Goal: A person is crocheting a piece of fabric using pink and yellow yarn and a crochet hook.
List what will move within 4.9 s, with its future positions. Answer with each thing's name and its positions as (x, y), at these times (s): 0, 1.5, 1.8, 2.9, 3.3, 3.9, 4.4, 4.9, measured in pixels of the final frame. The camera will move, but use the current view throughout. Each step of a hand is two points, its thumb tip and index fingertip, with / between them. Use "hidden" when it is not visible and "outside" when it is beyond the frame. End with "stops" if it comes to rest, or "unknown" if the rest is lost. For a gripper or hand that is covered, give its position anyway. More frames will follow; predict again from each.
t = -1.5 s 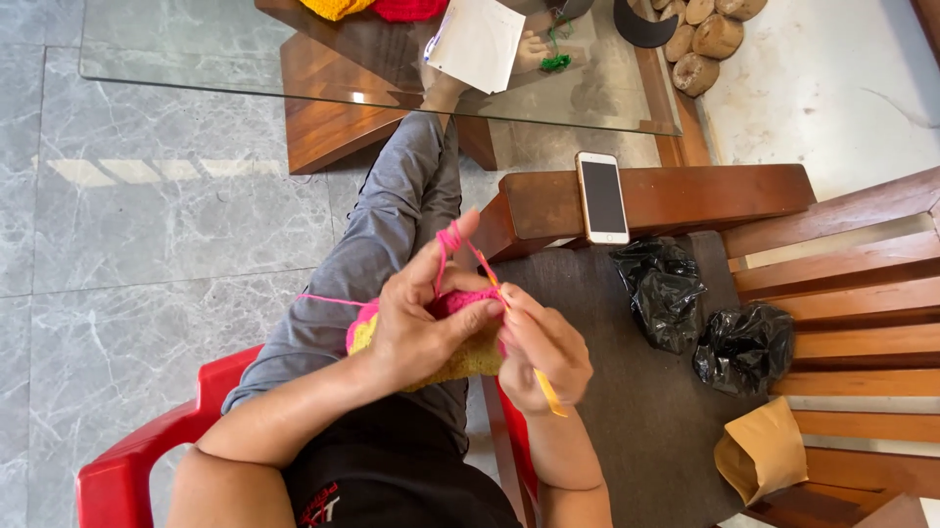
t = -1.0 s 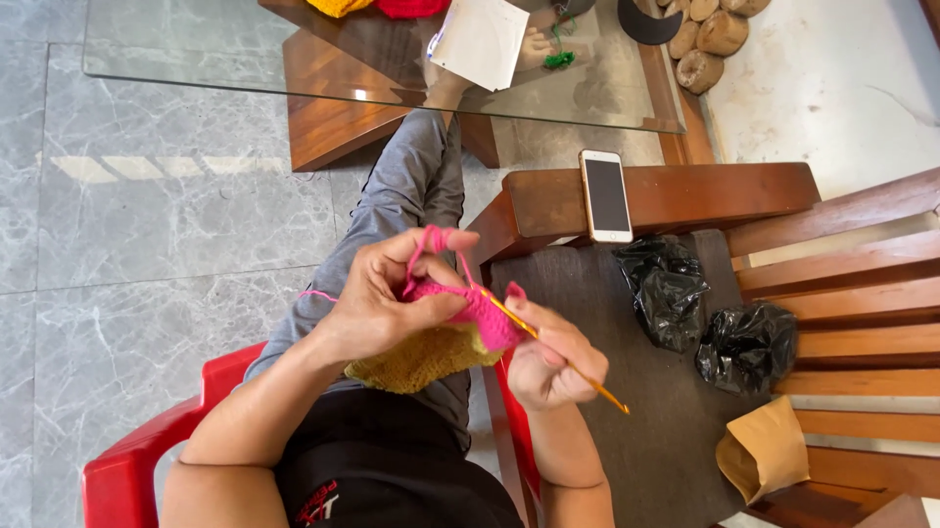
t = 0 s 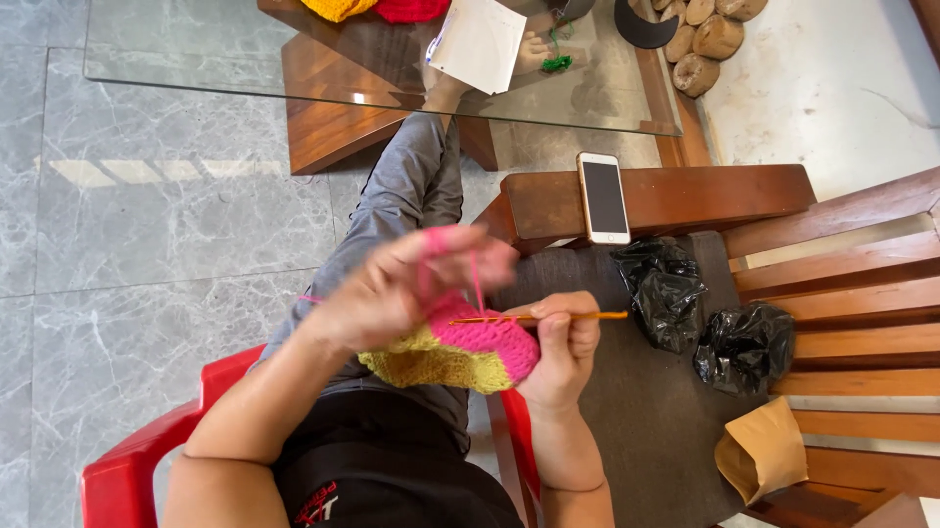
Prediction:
orange crochet hook: (538, 317) (559, 313) (548, 307) (561, 273) (508, 316) (542, 297) (564, 275) (526, 317)
pink and yellow crochet piece: (448, 349) (439, 350) (429, 339) (396, 339) (381, 354) (404, 355) (410, 332) (398, 329)
left hand: (461, 320)/(454, 252) (474, 312)/(485, 266) (479, 288)/(486, 278) (495, 255)/(474, 266) (479, 297)/(497, 246) (434, 283)/(439, 294) (489, 297)/(508, 220) (491, 273)/(493, 216)
right hand: (571, 314)/(547, 317) (576, 315)/(558, 310) (550, 306)/(535, 301) (537, 267)/(521, 251) (495, 294)/(492, 277) (545, 295)/(525, 293) (560, 270)/(543, 270) (500, 283)/(499, 278)

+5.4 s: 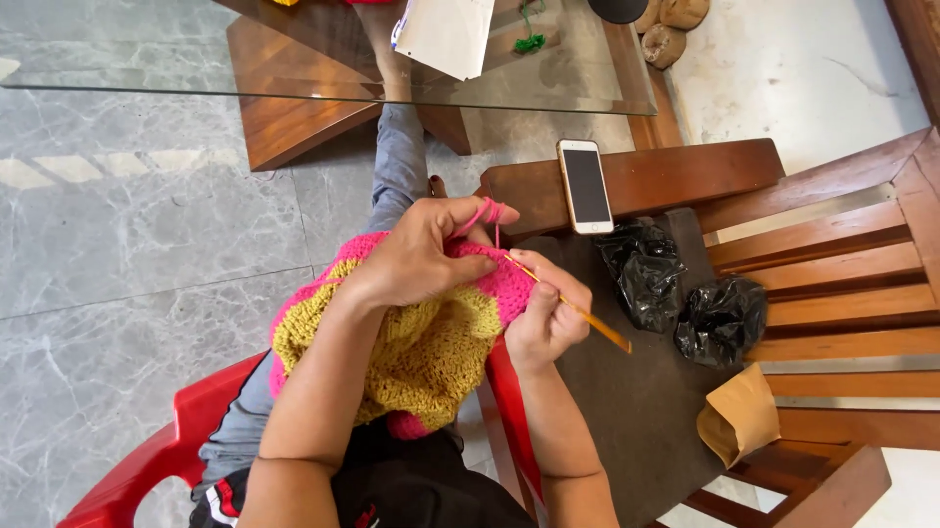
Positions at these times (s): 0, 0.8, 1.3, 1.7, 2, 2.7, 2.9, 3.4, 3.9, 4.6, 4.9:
orange crochet hook: (564, 301) (568, 327) (565, 279) (561, 285) (567, 293) (525, 309) (542, 311) (581, 322) (574, 294) (558, 331) (541, 323)
pink and yellow crochet piece: (402, 331) (396, 339) (405, 344) (408, 347) (405, 348) (392, 349) (394, 349) (386, 347) (411, 349) (395, 353) (388, 352)
left hand: (492, 267)/(522, 219) (484, 281)/(506, 251) (497, 303)/(504, 270) (459, 242)/(429, 255) (508, 332)/(506, 208) (519, 301)/(505, 205) (504, 308)/(503, 211) (490, 292)/(499, 247) (466, 281)/(462, 274) (520, 314)/(508, 242) (525, 315)/(512, 250)
right hand: (544, 278)/(532, 269) (546, 307)/(538, 297) (560, 278)/(544, 276) (563, 281)/(547, 280) (565, 293)/(549, 288) (514, 303)/(512, 289) (534, 314)/(525, 304) (588, 322)/(575, 315) (585, 291)/(568, 291) (552, 330)/(549, 318) (527, 325)/(533, 314)

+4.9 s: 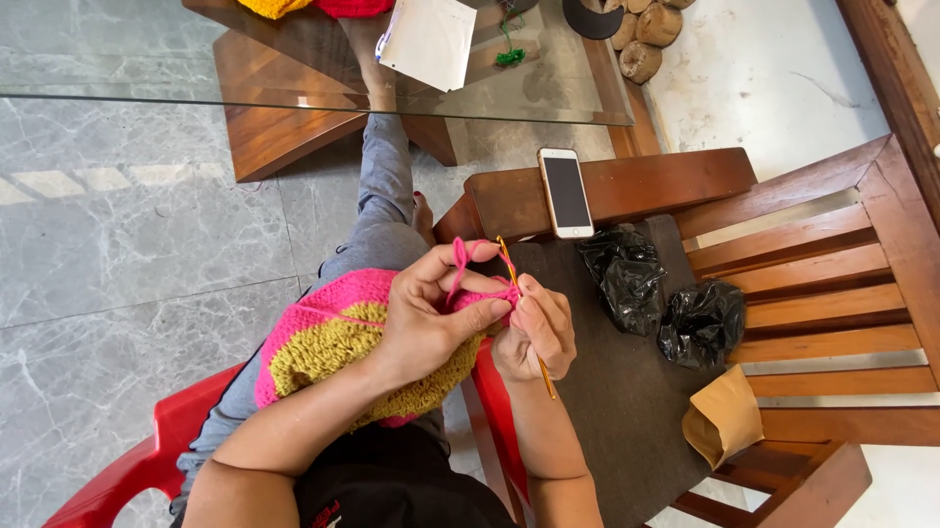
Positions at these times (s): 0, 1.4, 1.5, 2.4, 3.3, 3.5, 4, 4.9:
orange crochet hook: (526, 317) (578, 317) (583, 324) (568, 366) (543, 348) (541, 363) (585, 355) (559, 283)
pink and yellow crochet piece: (378, 348) (396, 348) (395, 348) (391, 353) (386, 353) (382, 354) (390, 355) (400, 348)
left hand: (510, 308)/(496, 247) (492, 307)/(485, 226) (492, 310)/(487, 231) (482, 306)/(483, 243) (482, 301)/(470, 227) (475, 298)/(469, 231) (490, 312)/(497, 248) (490, 309)/(495, 273)
right hand: (512, 319)/(518, 309) (593, 322)/(572, 304) (594, 329)/(573, 311) (564, 379)/(555, 353) (542, 364)/(540, 339) (533, 375)/(537, 349) (584, 364)/(570, 346) (578, 278)/(558, 278)

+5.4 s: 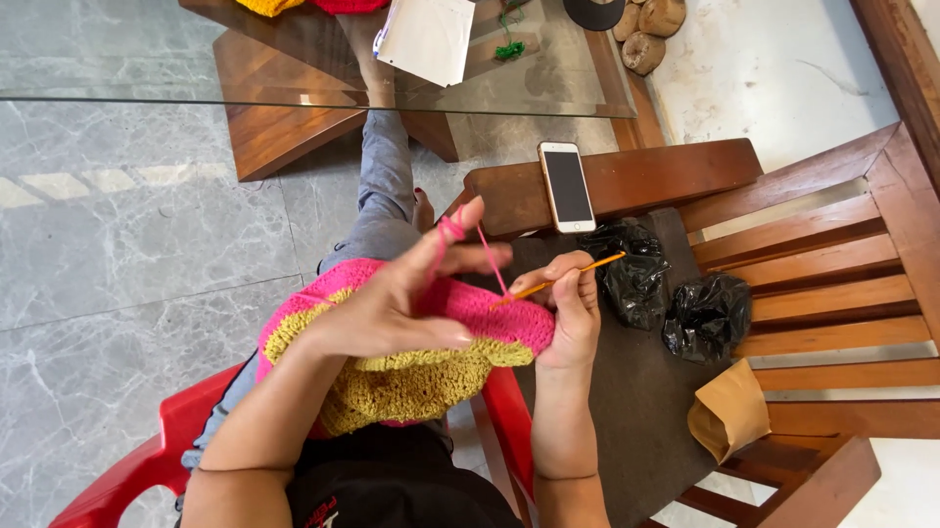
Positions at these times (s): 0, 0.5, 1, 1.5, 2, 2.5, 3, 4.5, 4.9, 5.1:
orange crochet hook: (555, 280) (539, 304) (549, 280) (543, 329) (536, 335) (562, 296) (562, 299) (515, 309) (568, 328) (570, 314)
pink and yellow crochet piece: (402, 346) (395, 343) (393, 342) (387, 341) (385, 344) (396, 346) (406, 348) (382, 346) stops
left hand: (465, 334)/(473, 203) (496, 312)/(471, 194) (481, 303)/(482, 221) (474, 280)/(476, 220) (473, 287)/(467, 225) (479, 296)/(476, 253) (449, 260)/(443, 257) (494, 311)/(455, 196) (476, 300)/(467, 207) (480, 301)/(477, 220)
right hand: (573, 272)/(554, 272) (519, 293)/(514, 283) (569, 276)/(551, 275) (523, 309)/(494, 292) (521, 334)/(518, 312) (569, 294)/(548, 291) (575, 293)/(554, 295) (499, 314)/(497, 304) (570, 333)/(553, 318) (580, 319)/(558, 310)

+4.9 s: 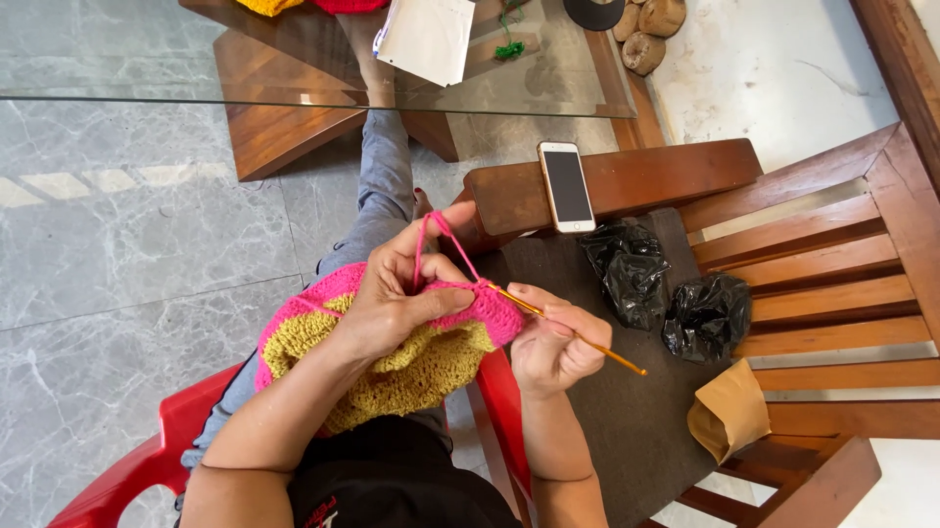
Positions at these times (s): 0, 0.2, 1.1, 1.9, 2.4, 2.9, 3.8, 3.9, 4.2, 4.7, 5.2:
orange crochet hook: (566, 327) (568, 313) (545, 342) (568, 322) (556, 293) (567, 310) (556, 274) (555, 278) (557, 282) (538, 298) (560, 287)
pink and yellow crochet piece: (386, 346) (385, 346) (384, 348) (382, 351) (385, 349) (383, 350) (414, 345) (413, 345) (402, 347) (389, 348) (400, 344)
left hand: (474, 300)/(465, 207) (478, 300)/(475, 219) (469, 289)/(460, 211) (463, 307)/(483, 240) (491, 306)/(479, 219) (467, 301)/(480, 227) (422, 256)/(405, 284) (382, 242)/(390, 259) (484, 328)/(417, 173) (485, 310)/(444, 183) (476, 310)/(457, 190)
right hand: (568, 332)/(551, 317) (578, 319)/(556, 309) (540, 351)/(537, 330) (580, 324)/(559, 315) (568, 295)/(547, 290) (576, 316)/(553, 305) (574, 267)/(553, 274) (572, 270)/(550, 277) (565, 278)/(548, 281) (530, 292)/(531, 285) (578, 284)/(561, 282)

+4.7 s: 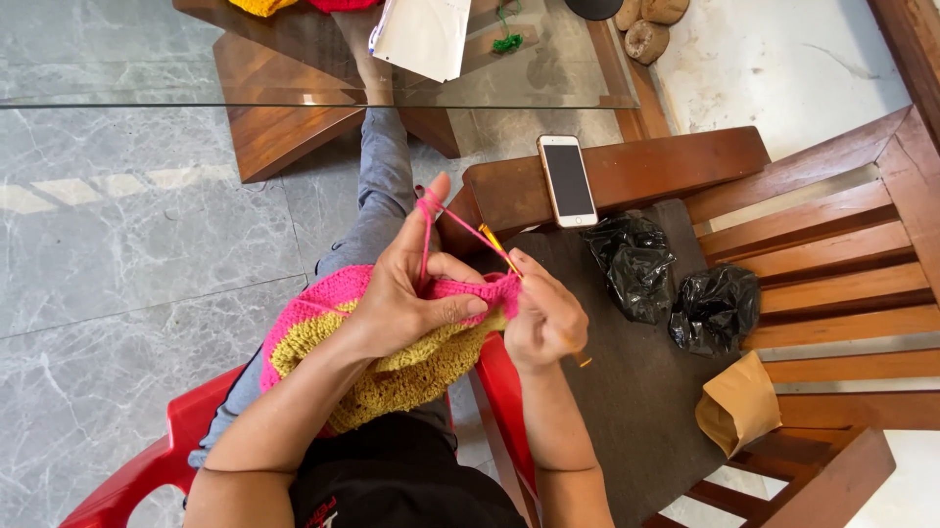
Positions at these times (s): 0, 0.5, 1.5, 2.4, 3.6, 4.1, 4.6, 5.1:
orange crochet hook: (535, 295) (558, 283) (568, 308) (527, 306) (551, 286) (510, 310) (551, 334) (565, 337)
pink and yellow crochet piece: (385, 348) (397, 343) (385, 345) (386, 347) (408, 349) (378, 346) stops
left hand: (480, 308)/(437, 180) (473, 308)/(451, 187) (470, 293)/(466, 226) (478, 300)/(475, 228) (402, 296)/(437, 220) (490, 301)/(400, 193) (475, 300)/(443, 186) (474, 318)/(470, 208)
right hand: (527, 288)/(528, 282) (576, 280)/(559, 278) (580, 316)/(559, 303) (526, 316)/(510, 298) (565, 282)/(546, 284) (488, 311)/(493, 302) (552, 340)/(544, 323) (568, 340)/(555, 327)

